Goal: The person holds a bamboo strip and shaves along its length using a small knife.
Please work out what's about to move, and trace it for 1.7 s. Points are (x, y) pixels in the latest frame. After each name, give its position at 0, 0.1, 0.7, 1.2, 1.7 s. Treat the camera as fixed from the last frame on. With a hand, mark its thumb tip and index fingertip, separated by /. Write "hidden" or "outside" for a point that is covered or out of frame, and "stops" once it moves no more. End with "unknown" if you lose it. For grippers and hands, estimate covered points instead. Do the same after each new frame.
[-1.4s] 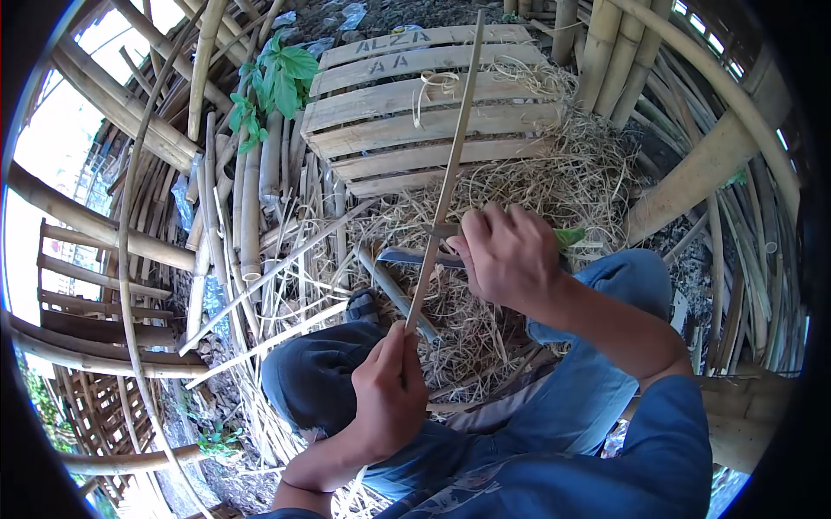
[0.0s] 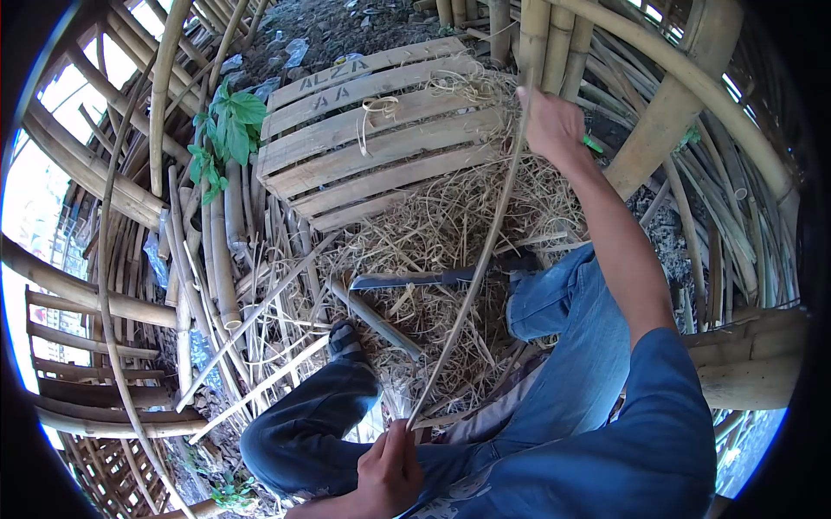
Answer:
long thin bamboo strip: (486, 253) (449, 262) (392, 279) (417, 280) (416, 283)
small green-handled knife: (584, 140) (573, 155) (427, 322) (414, 349) (415, 333)
left hand: (429, 442)/(409, 418) (404, 428)/(399, 413) (384, 372)/(391, 367) (409, 362)/(423, 352) (403, 361)/(413, 352)
right hand: (521, 91)/(532, 103) (534, 91)/(542, 107) (410, 311)/(416, 325) (413, 352)/(420, 365) (418, 332)/(421, 342)

